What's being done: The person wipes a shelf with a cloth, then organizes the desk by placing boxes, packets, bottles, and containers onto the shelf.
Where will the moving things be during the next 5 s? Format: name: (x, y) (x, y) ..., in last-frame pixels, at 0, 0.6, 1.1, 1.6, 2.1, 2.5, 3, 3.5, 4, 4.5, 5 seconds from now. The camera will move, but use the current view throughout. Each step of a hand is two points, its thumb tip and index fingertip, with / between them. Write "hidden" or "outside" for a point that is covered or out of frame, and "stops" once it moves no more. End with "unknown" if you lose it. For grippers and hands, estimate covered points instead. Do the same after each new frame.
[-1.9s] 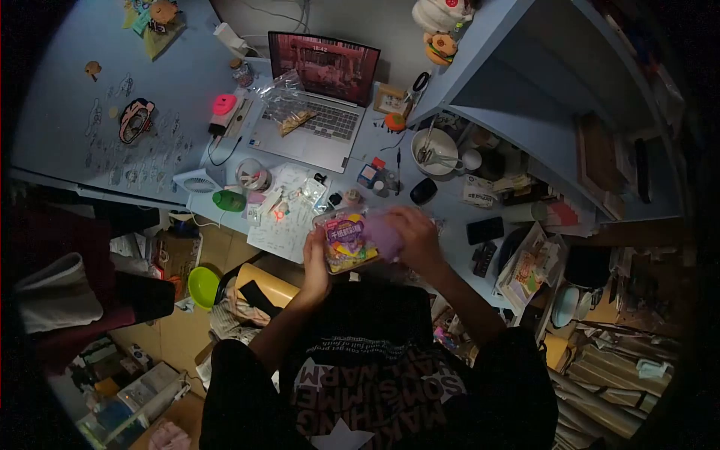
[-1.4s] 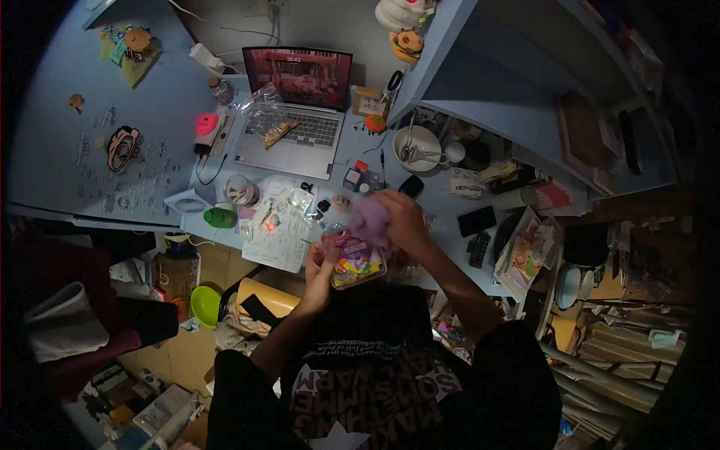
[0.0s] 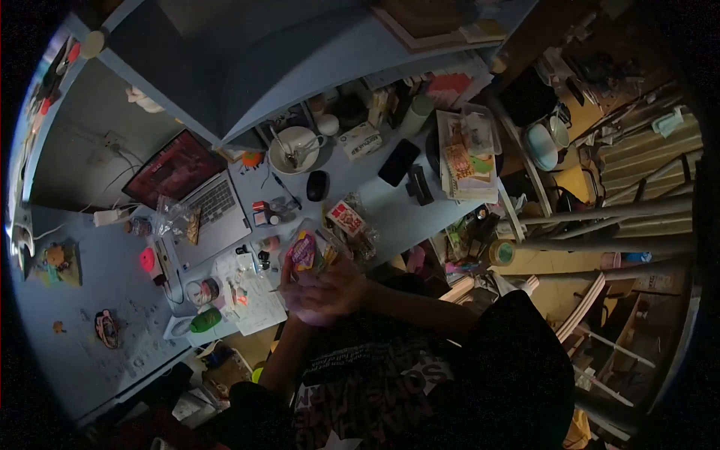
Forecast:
purple cloth: (313, 306) (400, 222) stops
clear plastic box with colorful label: (308, 254) (308, 264) (327, 235) (418, 92) outside outside (348, 120) (288, 313) (253, 311) (249, 311) hidden
clear zip bag with tan pieces: (180, 219) (180, 219) (180, 219) (180, 219) (180, 219) (180, 219) (180, 219) (180, 219) (180, 219) (189, 215) (172, 241)
left hand: (285, 262)/(306, 248) (291, 267)/(309, 254) (308, 250)/(315, 232) (425, 128)/(366, 69) (424, 2)/outside (421, 10)/outside (361, 160)/(281, 119) (305, 324)/(264, 318) (268, 320)/(233, 318) (268, 327)/(227, 328) (211, 317)/(175, 322)
right hand: (317, 300)/(305, 298) (401, 229)/(403, 210) (393, 235)/(395, 184) (432, 130)/(459, 74) outside (436, 7)/outside (381, 109)/(369, 86) (296, 320)/(281, 290) (254, 311)/(245, 289) (182, 199)/(182, 184) (165, 225)/(162, 223)

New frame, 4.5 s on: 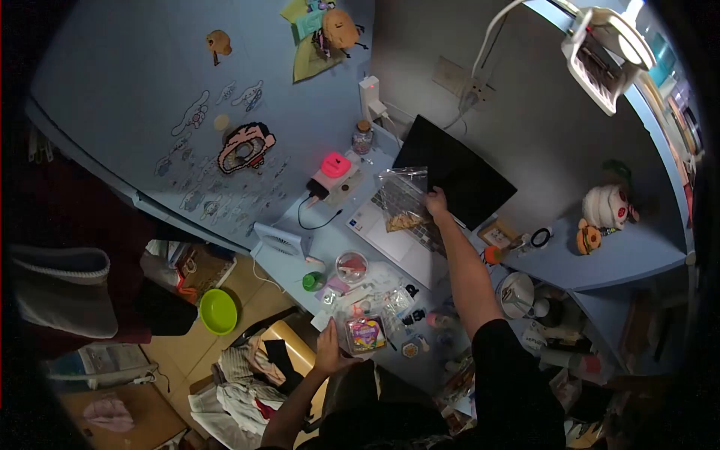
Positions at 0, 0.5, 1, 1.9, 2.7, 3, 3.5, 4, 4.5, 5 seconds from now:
clear plastic box with colorful label: (364, 334) hidden hidden hidden hidden hidden (439, 370) (368, 332) (418, 352) (578, 406)
clear zip bag with tan pieces: (403, 200) (411, 222) (571, 341) (658, 311) (655, 309) hidden hidden hidden hidden hidden
left hand: (360, 362)/(331, 320) (385, 336)/(359, 299) (529, 377)/(534, 366) (656, 301)/(661, 290) (657, 295)/(654, 289) (654, 296)/(654, 291) (437, 357)/(436, 352) (363, 337)/(360, 336) (395, 358)/(384, 347) (552, 411)/(560, 389)
right hand: (422, 191)/(435, 183) (439, 216)/(436, 211) (574, 374)/(580, 365) (659, 315)/(661, 316) (661, 309)/(665, 306) (660, 325)/(660, 327) (512, 395)/(514, 390) (376, 346)/(384, 331) (416, 380)/(445, 356) (556, 424)/(575, 418)

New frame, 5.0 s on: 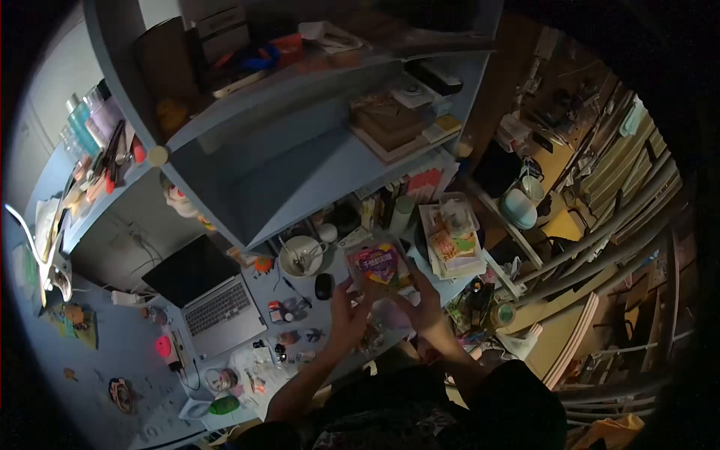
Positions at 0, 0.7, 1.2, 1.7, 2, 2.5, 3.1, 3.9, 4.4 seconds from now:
clear plastic box with colorful label: (378, 265) (386, 102) (388, 97) (387, 100) (391, 107) stops
bundle of long clear packets with red and yellow contents: (360, 330) (360, 330) (360, 330) (360, 330) (360, 330) (360, 330) (360, 330) (362, 314) (363, 313)
left hand: (369, 297)/(352, 278) (375, 128)/(365, 120) (390, 122)/(373, 116) (387, 125)/(368, 112) (368, 135)/(357, 119) (303, 345)/(301, 336) (365, 359)/(353, 348) (353, 317)/(353, 328) (345, 321)/(349, 322)
right hand: (393, 295)/(409, 263) (397, 113)/(406, 97) (402, 110)/(413, 94) (404, 111)/(412, 95) (406, 109)/(413, 89) (379, 312)/(376, 301) (354, 330)/(372, 309) (370, 316)/(375, 314) (405, 301)/(394, 304)

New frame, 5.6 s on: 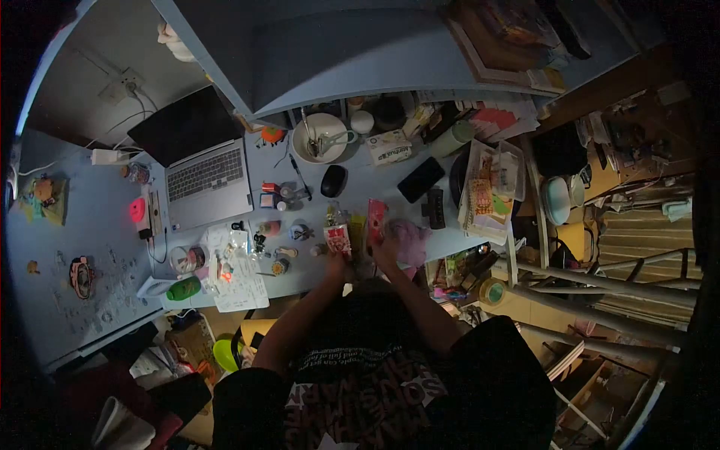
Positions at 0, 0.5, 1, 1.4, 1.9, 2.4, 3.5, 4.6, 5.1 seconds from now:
red and white packet: (338, 241) (336, 246) (326, 254) (305, 260) (311, 256) (364, 216) (381, 202) (399, 207) (405, 228)
bundle of long clear packets with red and yellow contents: (376, 223) (363, 230) (355, 236) (355, 225) (356, 223) (402, 217) (426, 217) (417, 226) (421, 202)
left hand: (340, 248)/(342, 247) (345, 256)/(344, 264) (328, 257)/(336, 265) (311, 265)/(317, 272) (313, 261)/(321, 266) (365, 232)/(369, 223) (396, 223)/(389, 209) (391, 218)/(397, 213) (387, 230)/(385, 232)
right hand: (366, 237)/(377, 231) (358, 248)/(369, 249) (341, 254)/(356, 253) (342, 235)/(356, 235) (345, 238)/(361, 237) (380, 244)/(381, 229) (400, 246)/(403, 224) (410, 244)/(405, 222) (405, 238)/(401, 221)

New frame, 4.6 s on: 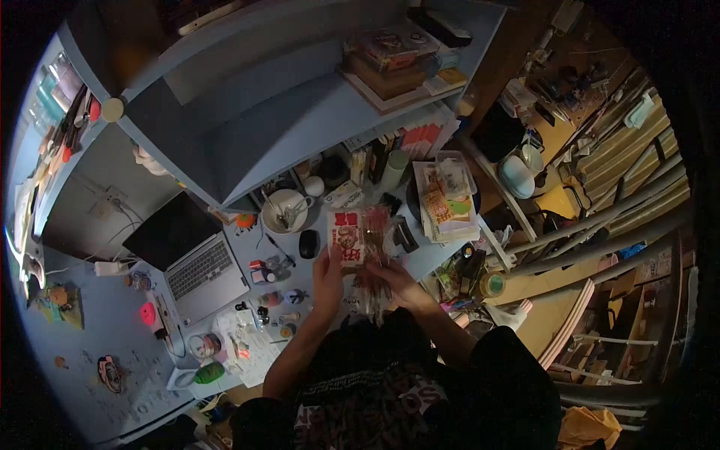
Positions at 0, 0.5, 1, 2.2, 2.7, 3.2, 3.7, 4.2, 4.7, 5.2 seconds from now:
red and white packet: (347, 237) (362, 253) (320, 154) (339, 85) (339, 80) hidden hidden hidden hidden hidden
bundle of long clear packets with red and yellow contents: (375, 250) (371, 229) (396, 229) (411, 194) (398, 187) (338, 94) (333, 90) (339, 91) (341, 89) (349, 82)
left hand: (342, 248)/(348, 243) (348, 259)/(348, 262) (315, 167)/(311, 148) (347, 96)/(338, 83) (341, 91)/(332, 78) (308, 78)/(312, 85) (330, 78)/(330, 80) (341, 92)/(326, 82) (349, 93)/(332, 75) (353, 87)/(345, 70)
right hand: (371, 264)/(364, 250) (366, 261)/(360, 250) (391, 244)/(386, 238) (412, 209)/(408, 211) (402, 203)/(395, 199) (334, 93)/(342, 83) (342, 90)/(355, 69) (362, 81)/(368, 72) (360, 88)/(360, 78) (363, 98)/(366, 89)

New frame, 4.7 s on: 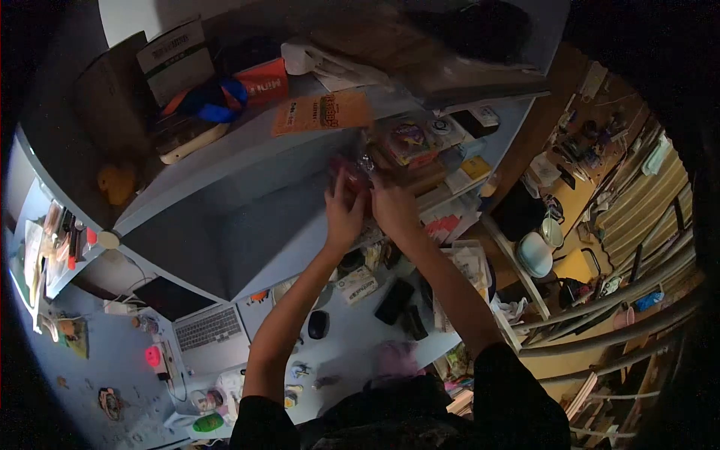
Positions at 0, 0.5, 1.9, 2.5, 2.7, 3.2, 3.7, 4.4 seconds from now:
left hand: (364, 197)/(347, 174) (369, 189)/(361, 168) (381, 236)/(356, 185) (381, 235)/(350, 185) (382, 239)/(351, 188) (281, 335)/(269, 314) (295, 416)/(293, 410) (289, 411)/(283, 398)
right hand: (376, 193)/(377, 179) (379, 204)/(382, 192) (393, 227)/(394, 211) (401, 232)/(405, 221) (398, 230)/(397, 219) (402, 297)/(401, 288) (384, 369)/(380, 358) (318, 389)/(313, 385)

